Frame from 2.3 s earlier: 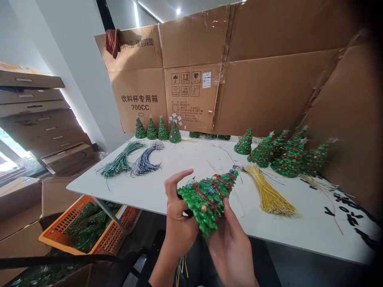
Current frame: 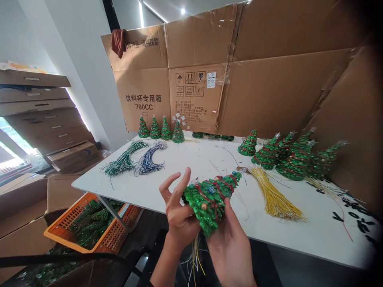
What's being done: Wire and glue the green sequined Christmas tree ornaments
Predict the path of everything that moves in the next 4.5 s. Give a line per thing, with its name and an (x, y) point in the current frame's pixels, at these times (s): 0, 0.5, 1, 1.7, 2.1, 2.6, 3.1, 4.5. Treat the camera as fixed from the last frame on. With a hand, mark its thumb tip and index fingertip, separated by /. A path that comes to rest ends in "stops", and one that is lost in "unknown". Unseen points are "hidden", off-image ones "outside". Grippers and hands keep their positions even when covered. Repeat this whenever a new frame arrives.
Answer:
green sequined Christmas tree: (210, 199) (213, 200) (213, 201) (213, 201) (213, 201) (213, 201) (215, 201) (218, 203)
left hand: (202, 200)/(198, 217) (203, 202)/(204, 214) (209, 206)/(209, 209) (210, 206)/(209, 210) (209, 206)/(208, 209) (207, 206)/(205, 209) (208, 208)/(206, 210) (206, 209)/(210, 216)
right hand: (229, 196)/(217, 183) (231, 195)/(218, 186) (235, 197)/(219, 186) (230, 200)/(223, 186) (227, 200)/(223, 184) (225, 199)/(222, 183) (229, 203)/(225, 184) (231, 204)/(231, 182)

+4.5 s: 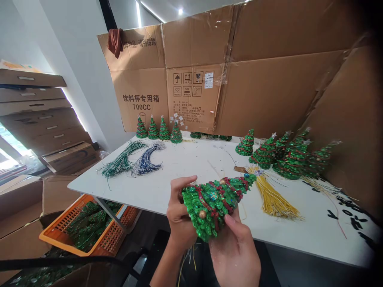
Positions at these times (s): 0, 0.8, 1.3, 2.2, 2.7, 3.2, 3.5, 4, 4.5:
left hand: (203, 210)/(208, 216) (202, 211)/(201, 219) (204, 210)/(206, 216) (207, 209)/(214, 205) (206, 211)/(214, 204) (208, 208)/(209, 213) (210, 202)/(209, 211) (211, 211)/(212, 200) (211, 206)/(209, 198)

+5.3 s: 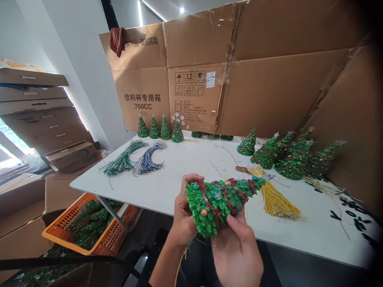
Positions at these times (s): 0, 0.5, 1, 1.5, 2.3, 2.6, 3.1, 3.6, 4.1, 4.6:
green sequined Christmas tree: (220, 202) (220, 202) (220, 202) (220, 203) (221, 204) (221, 205) (220, 208) stops
left hand: (209, 209)/(211, 203) (210, 210)/(212, 211) (221, 215)/(218, 212) (218, 212)/(219, 212) (219, 214)/(219, 215) (222, 216)/(218, 220) (216, 223)/(218, 220) (217, 224)/(215, 224) (213, 223)/(213, 222) (211, 229)/(203, 191)
right hand: (230, 207)/(233, 185) (233, 209)/(233, 187) (239, 208)/(231, 193) (238, 206)/(230, 187) (238, 207)/(227, 186) (238, 208)/(228, 188) (237, 213)/(231, 187) (230, 215)/(232, 189) (233, 217)/(233, 188) (229, 218)/(233, 190)

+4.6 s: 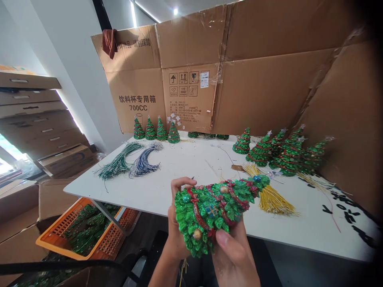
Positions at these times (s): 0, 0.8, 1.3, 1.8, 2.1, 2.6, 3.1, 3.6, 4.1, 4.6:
green sequined Christmas tree: (215, 210) (215, 208) (214, 207) (212, 200) (222, 197) (228, 193) (227, 191) (227, 191) (225, 193) (224, 191)
left hand: (203, 229)/(197, 192) (201, 224)/(198, 188) (200, 218)/(200, 194) (205, 204)/(207, 202) (193, 198)/(195, 202) (195, 204)/(198, 205) (200, 204)/(206, 205) (197, 202)/(202, 205) (183, 196)/(186, 201) (152, 185)/(160, 197)
right hand: (220, 218)/(226, 189) (227, 217)/(231, 184) (228, 216)/(228, 185) (228, 206)/(227, 185) (234, 198)/(233, 179) (221, 199)/(242, 181) (211, 203)/(238, 186) (210, 203)/(240, 185) (214, 202)/(239, 180) (221, 196)/(237, 178)

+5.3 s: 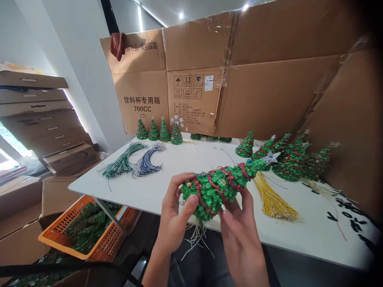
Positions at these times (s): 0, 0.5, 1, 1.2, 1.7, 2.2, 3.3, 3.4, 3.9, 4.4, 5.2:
green sequined Christmas tree: (220, 187) (220, 185) (229, 188) (228, 187) (224, 188) (226, 188) (209, 186) (203, 183) (184, 172) (180, 173) (181, 174)
left hand: (195, 192)/(196, 177) (191, 190)/(197, 178) (194, 198)/(196, 197) (196, 198)/(199, 198) (192, 191)/(195, 196) (174, 185)/(180, 189) (197, 190)/(194, 177) (190, 185)/(192, 177) (174, 180)/(182, 172) (168, 183)/(177, 173) (167, 184)/(176, 172)
right hand: (229, 202)/(235, 179) (220, 200)/(239, 176) (221, 205)/(249, 182) (221, 204)/(249, 182) (217, 204)/(245, 180) (224, 201)/(241, 179) (229, 205)/(223, 178) (226, 206)/(221, 177) (245, 195)/(232, 185) (249, 207)/(246, 205) (249, 221)/(249, 230)

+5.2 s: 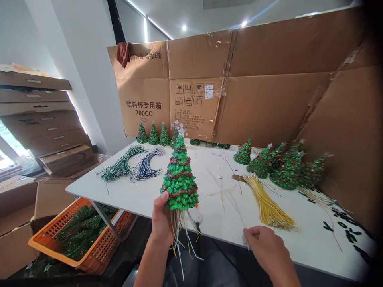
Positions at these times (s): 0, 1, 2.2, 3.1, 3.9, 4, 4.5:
green sequined Christmas tree: (180, 179) (185, 181) (188, 182) (208, 193) (209, 194) stops
thin yellow and white wire pair: (239, 214) (242, 221) (254, 233) (267, 238) (269, 238) (268, 238) (260, 238)
left hand: (167, 189)/(176, 177) (175, 192)/(178, 179) (183, 194)/(178, 180) (205, 210)/(190, 186) (207, 209)/(192, 186) (207, 210)/(191, 186) (209, 216)/(192, 186)
right hand: (246, 229)/(246, 237) (242, 228)/(244, 239) (247, 210)/(248, 209) (235, 217)/(237, 212) (238, 220)/(236, 217) (238, 220)/(236, 217) (231, 213)/(233, 212)

